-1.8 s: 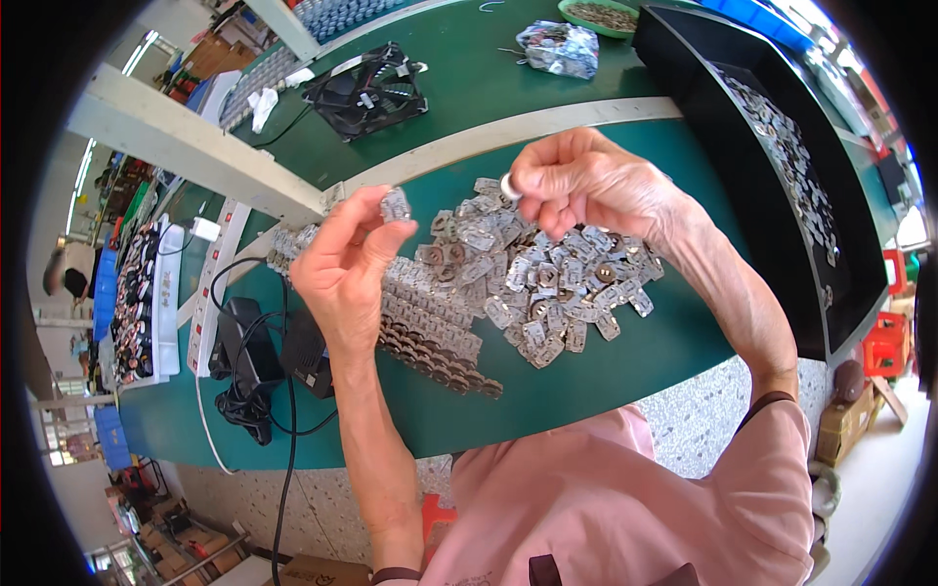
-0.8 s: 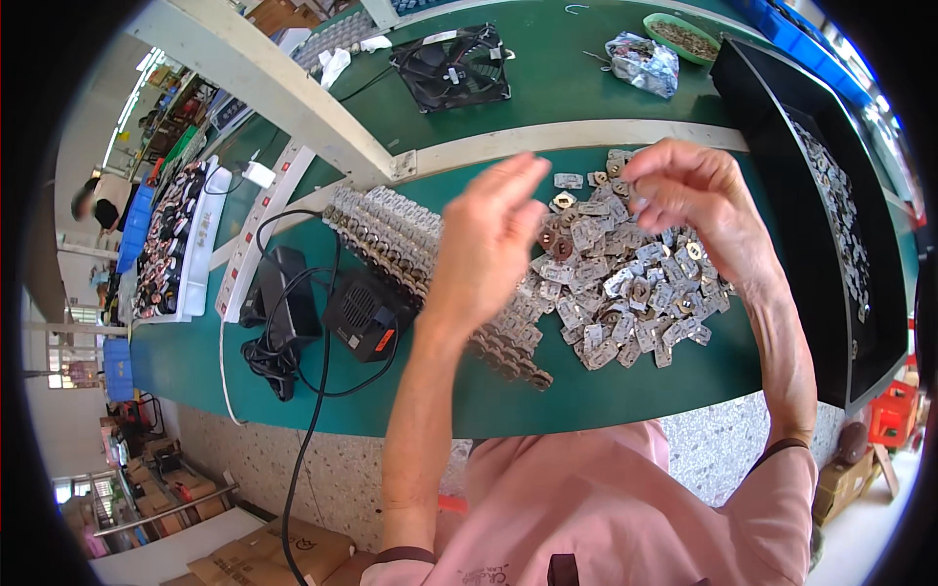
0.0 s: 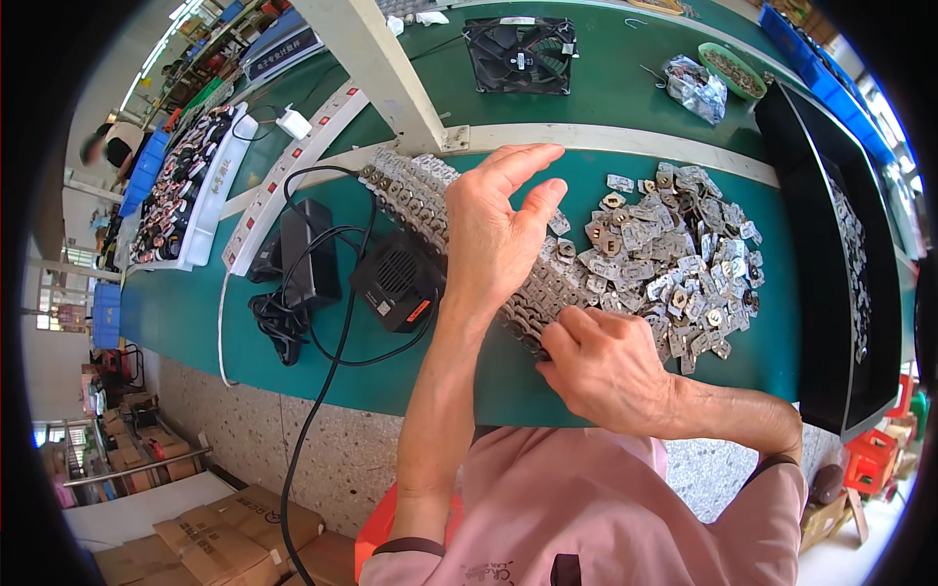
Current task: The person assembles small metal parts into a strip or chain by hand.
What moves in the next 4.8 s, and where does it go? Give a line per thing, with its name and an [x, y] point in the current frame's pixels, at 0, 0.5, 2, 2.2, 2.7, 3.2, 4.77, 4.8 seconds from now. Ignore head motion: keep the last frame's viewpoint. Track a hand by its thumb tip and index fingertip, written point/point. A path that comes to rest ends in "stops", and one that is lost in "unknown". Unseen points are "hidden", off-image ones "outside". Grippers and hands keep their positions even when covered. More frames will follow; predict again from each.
long strip of white circuit boards: [539, 293] [587, 217] [514, 195] [580, 193] [672, 275] [631, 220] [501, 191] [503, 192]
silver coin cell battery: hidden hidden hidden [703, 221] hidden hidden [645, 237] [645, 237]
left hand: [557, 187]/[556, 154] [566, 217]/[573, 176] [614, 275]/[608, 253] [614, 361]/[616, 338] [608, 398]/[612, 379] [629, 218]/[633, 212] [592, 207]/[586, 195] [593, 207]/[586, 195]
right hand: [551, 369]/[567, 353] [643, 247]/[646, 249] [684, 223]/[671, 218] [718, 207]/[689, 210] [713, 236]/[687, 232] [724, 197]/[710, 199] [651, 244]/[646, 227] [651, 245]/[645, 229]

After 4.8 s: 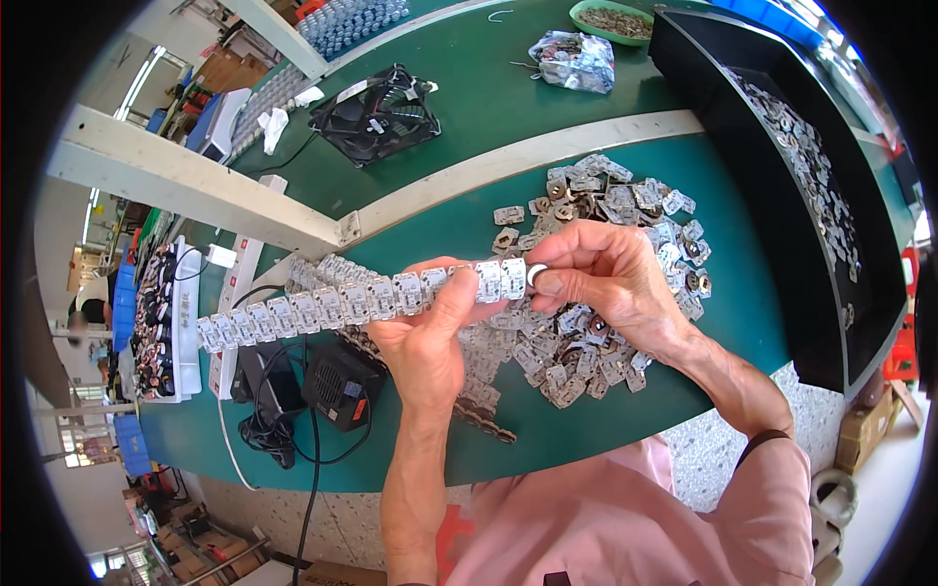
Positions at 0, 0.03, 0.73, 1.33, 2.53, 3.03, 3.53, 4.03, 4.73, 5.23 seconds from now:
long strip of white circuit boards: [366, 300] [368, 299] [381, 292] [390, 289] [328, 312] [323, 319] [326, 307] [312, 313] [340, 264] [331, 295]
silver coin cell battery: [536, 274] [537, 274] hidden hidden hidden hidden hidden hidden [500, 211] [482, 241]
small white circuit board: hidden hidden hidden hidden [479, 251] [475, 250] [473, 249] [470, 254] [486, 281] hidden
left hand: [460, 275]/[454, 262] [461, 275]/[455, 262] [473, 277]/[468, 261] [482, 275]/[478, 262] [437, 265]/[426, 247] [435, 261]/[421, 244] [430, 260]/[421, 248] [430, 266]/[422, 255] [483, 288]/[475, 280] [418, 262]/[414, 243]
right hand: [545, 279]/[535, 262] [545, 281]/[534, 265] [543, 295]/[534, 278] [542, 297]/[532, 280] [479, 243]/[476, 246] [471, 243]/[469, 243] [474, 242]/[471, 241] [472, 248]/[477, 245] [510, 205]/[512, 204] [488, 234]/[491, 239]

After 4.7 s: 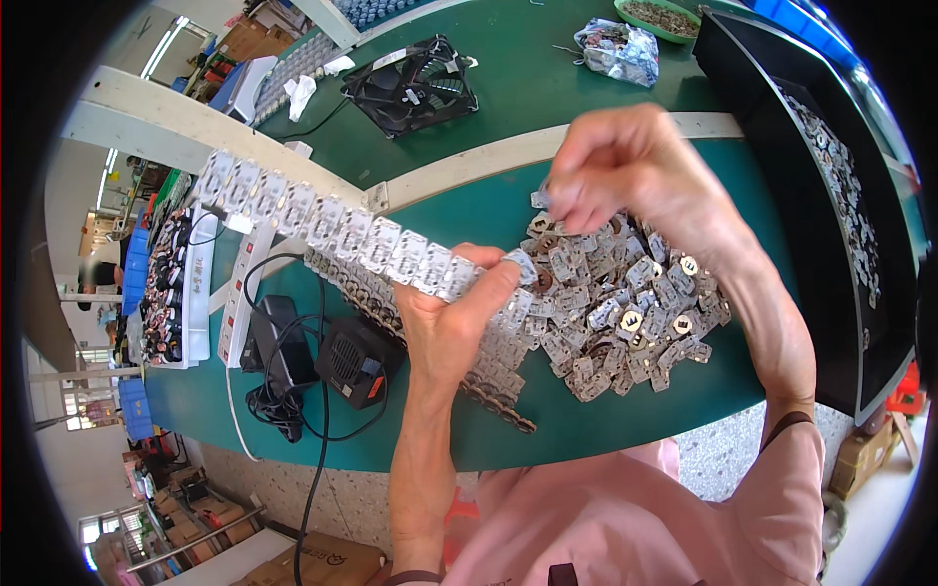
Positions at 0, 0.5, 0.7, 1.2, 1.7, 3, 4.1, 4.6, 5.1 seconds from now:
long strip of white circuit boards: [366, 237] [356, 269] [360, 266] [359, 268] [368, 268] [369, 285] [364, 281] [350, 274] [372, 246]
silver coin cell battery: [544, 195] [522, 225] [515, 236] hidden hidden hidden hidden hidden [545, 171]
small white circuit board: hidden hidden hidden hidden hidden [519, 244] [519, 243] [508, 242] [530, 264]
left hand: [517, 274]/[509, 264] [453, 241]/[448, 221] [454, 243]/[450, 223] [470, 247]/[467, 234] [477, 245]/[469, 230] [476, 250]/[475, 226] [481, 248]/[480, 232] [482, 247]/[478, 246] [512, 268]/[509, 261]
right hand: [555, 190]/[556, 189] [529, 217]/[531, 223] [521, 233]/[521, 237] [515, 249]/[517, 248] [515, 247]/[513, 245] [519, 227]/[519, 238] [517, 225]/[520, 235] [511, 232]/[516, 233] [545, 168]/[543, 185]

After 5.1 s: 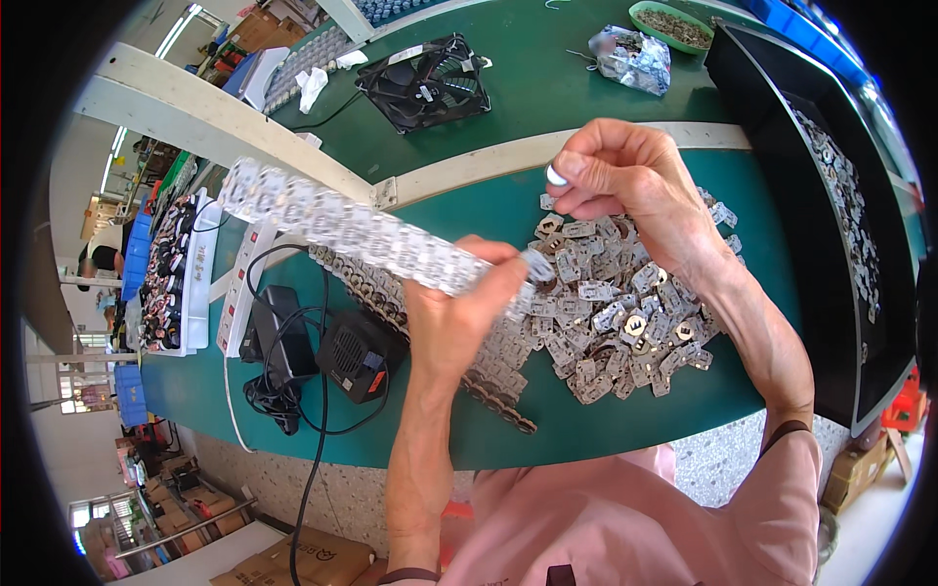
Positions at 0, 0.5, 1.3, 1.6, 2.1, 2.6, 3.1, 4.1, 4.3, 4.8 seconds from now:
long strip of white circuit boards: [381, 240] [375, 266] [383, 270] [383, 270] [406, 263] [387, 274] [383, 288] [381, 276] [382, 281] [379, 262]
silver coin cell battery: [557, 174] [524, 235] hidden hidden hidden hidden hidden hidden hidden hidden
left hand: [520, 268]/[517, 261] [465, 236]/[471, 224] [483, 239]/[484, 228] [473, 241]/[477, 226] [471, 244]/[486, 228] [485, 242]/[493, 225] [501, 250]/[502, 233] [493, 240]/[497, 230] [500, 243]/[503, 235] [512, 252]/[506, 246]
right hand: [557, 171]/[554, 188] [528, 226]/[530, 229] [521, 248]/[523, 245] [526, 239]/[523, 238] [523, 237]/[520, 238] [525, 230]/[525, 232] stops

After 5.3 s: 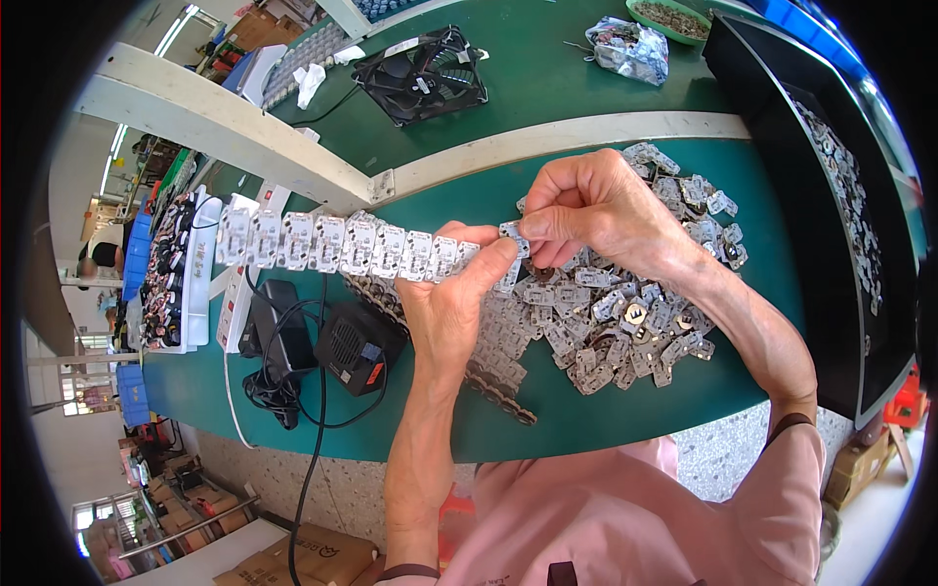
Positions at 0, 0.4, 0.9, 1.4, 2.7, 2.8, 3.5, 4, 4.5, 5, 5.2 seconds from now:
long strip of white circuit boards: [374, 248] [342, 257] [389, 253] [395, 256] [392, 254] [393, 253] [391, 255] [413, 249] [396, 260] [391, 269] [392, 271]
small white circuit board: [514, 239] [463, 223] [518, 230] hidden hidden hidden hidden hidden hidden hidden hidden
left hand: [508, 244]/[501, 244] [469, 236]/[458, 227] [524, 250]/[512, 234] [532, 243]/[522, 236] [485, 228]/[488, 215] [486, 228]/[489, 214] [467, 225]/[471, 210] [463, 228]/[475, 217] [480, 232]/[481, 212] [491, 238]/[492, 218] [493, 238]/[492, 218]
right hand: [522, 225]/[531, 231] [541, 189]/[546, 199] [537, 185]/[532, 177] [535, 194]/[530, 189] [523, 236]/[519, 229] [522, 233]/[518, 229] [524, 218]/[522, 221] [522, 217]/[516, 222] [527, 215]/[528, 220] [528, 217]/[528, 221] [533, 219]/[528, 225]

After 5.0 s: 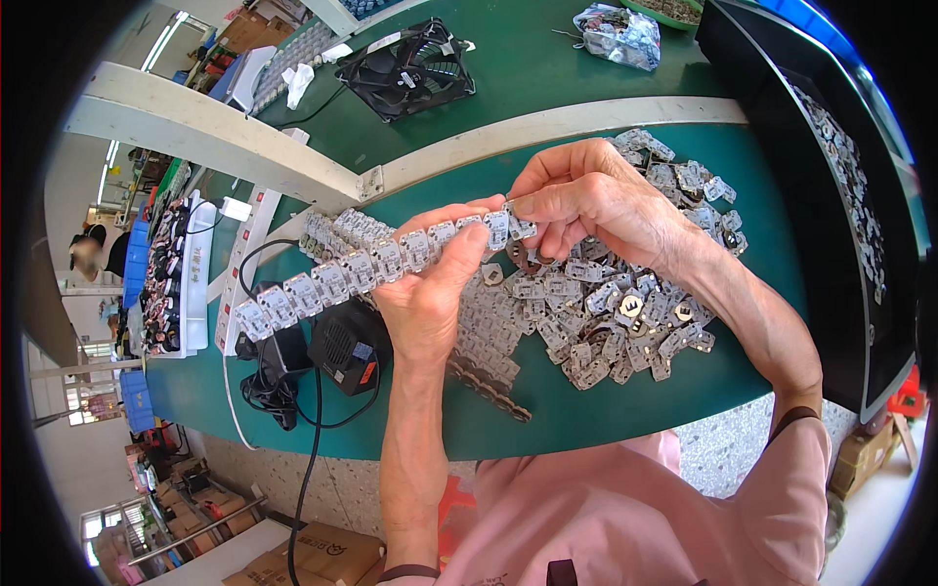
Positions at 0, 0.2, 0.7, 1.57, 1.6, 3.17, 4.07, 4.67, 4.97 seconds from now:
long strip of white circuit boards: [378, 265] [379, 268] [377, 255] [362, 259] [362, 259] [382, 247] [385, 250] [390, 250] [389, 257]
left hand: [479, 230]/[479, 209] [481, 230]/[480, 210] [467, 217]/[467, 201] [462, 225]/[459, 214] [457, 223]/[454, 212] [465, 219]/[464, 204] [447, 215]/[461, 199] [455, 217]/[467, 200] [471, 222]/[477, 202]

